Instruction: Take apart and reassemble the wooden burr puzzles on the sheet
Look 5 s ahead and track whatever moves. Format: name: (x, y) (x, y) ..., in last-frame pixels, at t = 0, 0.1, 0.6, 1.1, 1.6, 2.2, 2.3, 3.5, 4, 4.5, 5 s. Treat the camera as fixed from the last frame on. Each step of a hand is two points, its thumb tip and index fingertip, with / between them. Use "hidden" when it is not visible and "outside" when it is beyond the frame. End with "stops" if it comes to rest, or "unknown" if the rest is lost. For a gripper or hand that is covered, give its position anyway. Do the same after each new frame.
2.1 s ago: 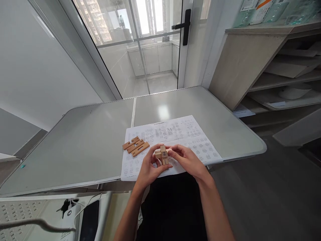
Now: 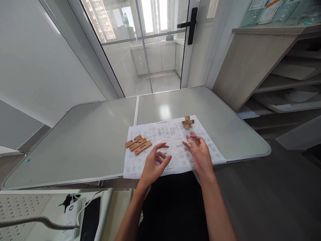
flat slotted wooden puzzle piece: (133, 141) (133, 141) (133, 141) (138, 138) (141, 139) (161, 140) (162, 140) (162, 144) (151, 142) (152, 142) (154, 142)
flat slotted wooden puzzle piece: (138, 144) (138, 144) (138, 144) (142, 141) (144, 142) (164, 143) (166, 144) (165, 141) stops
flat slotted wooden puzzle piece: (143, 147) (143, 147) (143, 147) (145, 145) (147, 146) (167, 148) (168, 149) (167, 148) (163, 150) stops
left hand: (171, 156)/(168, 144) (171, 156)/(168, 145) (158, 145)/(157, 140) (148, 144)/(138, 135) (151, 145)/(140, 136) (171, 149)/(163, 137) (173, 150)/(165, 137) (162, 146)/(165, 146) (152, 141)/(156, 143) (153, 140)/(156, 145) (155, 141)/(158, 148)
right hand: (189, 138)/(190, 138) (187, 138)/(188, 139) (180, 141)/(179, 143) (178, 142)/(177, 144) (178, 143)/(176, 145) (177, 143)/(175, 146) (175, 145)/(174, 146) (173, 144)/(173, 144) (167, 150)/(166, 145) (166, 150)/(164, 141) (167, 151)/(167, 144)

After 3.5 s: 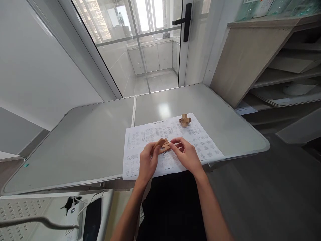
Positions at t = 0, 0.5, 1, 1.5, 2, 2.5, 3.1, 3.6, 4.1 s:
flat slotted wooden puzzle piece: (159, 144) (147, 143) (148, 142) (151, 142) (153, 142) (152, 142) (149, 142) (150, 141) (152, 140)
flat slotted wooden puzzle piece: (165, 148) (160, 150) (159, 150) (160, 150) (161, 151) (160, 154) (157, 148) stops
left hand: (159, 146)/(162, 146) (149, 141)/(153, 143) (150, 141)/(154, 145) (152, 142)/(155, 148) (154, 142)/(157, 148) (153, 142)/(156, 149) (142, 141)/(154, 143) (147, 142)/(157, 142) (150, 142)/(156, 136)
right hand: (170, 143)/(170, 144) (165, 150)/(164, 144) (164, 150)/(162, 141) (165, 151)/(164, 143) (161, 153)/(159, 148) (160, 150)/(161, 150) (160, 145)/(162, 146) stops

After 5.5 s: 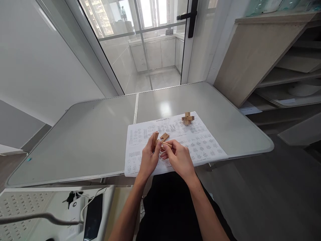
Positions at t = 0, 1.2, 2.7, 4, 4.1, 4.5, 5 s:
flat slotted wooden puzzle piece: (155, 140) (156, 139) (155, 141) (164, 142) (164, 142) (163, 141) (161, 140)
flat slotted wooden puzzle piece: (165, 145) (166, 146) (162, 149) (161, 138) stops
left hand: (161, 142)/(158, 132) (161, 142)/(158, 132) (160, 144)/(157, 133) (165, 148)/(168, 153) (165, 148)/(168, 155) (163, 147)/(167, 152) (162, 146)/(166, 151)

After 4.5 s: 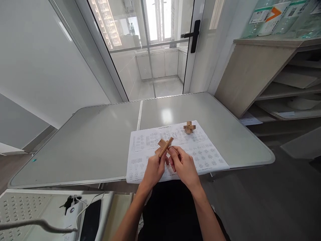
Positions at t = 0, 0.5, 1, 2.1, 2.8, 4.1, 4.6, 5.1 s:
flat slotted wooden puzzle piece: (166, 147) (165, 147) (165, 146) (148, 146) (153, 147) (158, 151) (155, 151) (177, 144)
flat slotted wooden puzzle piece: (158, 151) (158, 151) (158, 151) (164, 146) (173, 145) (164, 152) (163, 154) (179, 146)
flat slotted wooden puzzle piece: (164, 145) (163, 145) (163, 145) (153, 152) (157, 154) (162, 156) (159, 158) (179, 148)
left hand: (166, 154)/(170, 159) (165, 153)/(169, 157) (166, 153)/(170, 154) (144, 143)/(149, 147) (149, 143)/(156, 144) (154, 147)/(156, 150) (151, 147)/(151, 152) (152, 146)/(155, 145)
right hand: (171, 149)/(168, 157) (171, 149)/(168, 156) (171, 149)/(167, 154) (161, 157)/(160, 148) (169, 148)/(175, 143) (153, 159)/(162, 148) (151, 163)/(160, 151) (173, 151)/(182, 143)

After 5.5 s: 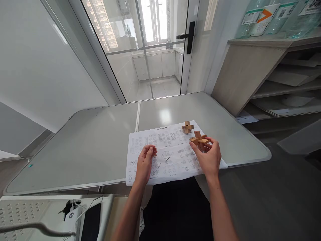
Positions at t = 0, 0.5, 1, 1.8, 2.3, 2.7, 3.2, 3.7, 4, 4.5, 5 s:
right hand: (192, 142)/(205, 138) (198, 141)/(212, 133) (174, 147)/(173, 150) stops

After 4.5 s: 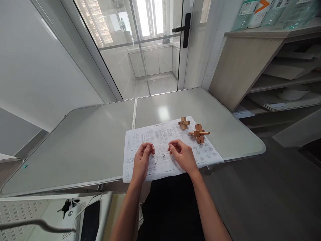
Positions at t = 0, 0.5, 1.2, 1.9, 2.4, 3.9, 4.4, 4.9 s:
small light wooden burr puzzle: (184, 123) (184, 123) (184, 123) (184, 123) (183, 122) (157, 122) (151, 126) (153, 127)
left hand: (150, 146)/(153, 147) (150, 146)/(152, 145) (157, 132)/(156, 130) (152, 136)/(147, 136) (152, 136)/(146, 137) (163, 137)/(145, 115) (159, 134)/(147, 115) (155, 132)/(153, 120)
right hand: (170, 144)/(169, 147) (170, 144)/(169, 147) (170, 145)/(168, 147) (175, 128)/(174, 126) (178, 119)/(179, 108) (153, 128)/(154, 125) (145, 128)/(150, 128) (151, 130)/(152, 125)

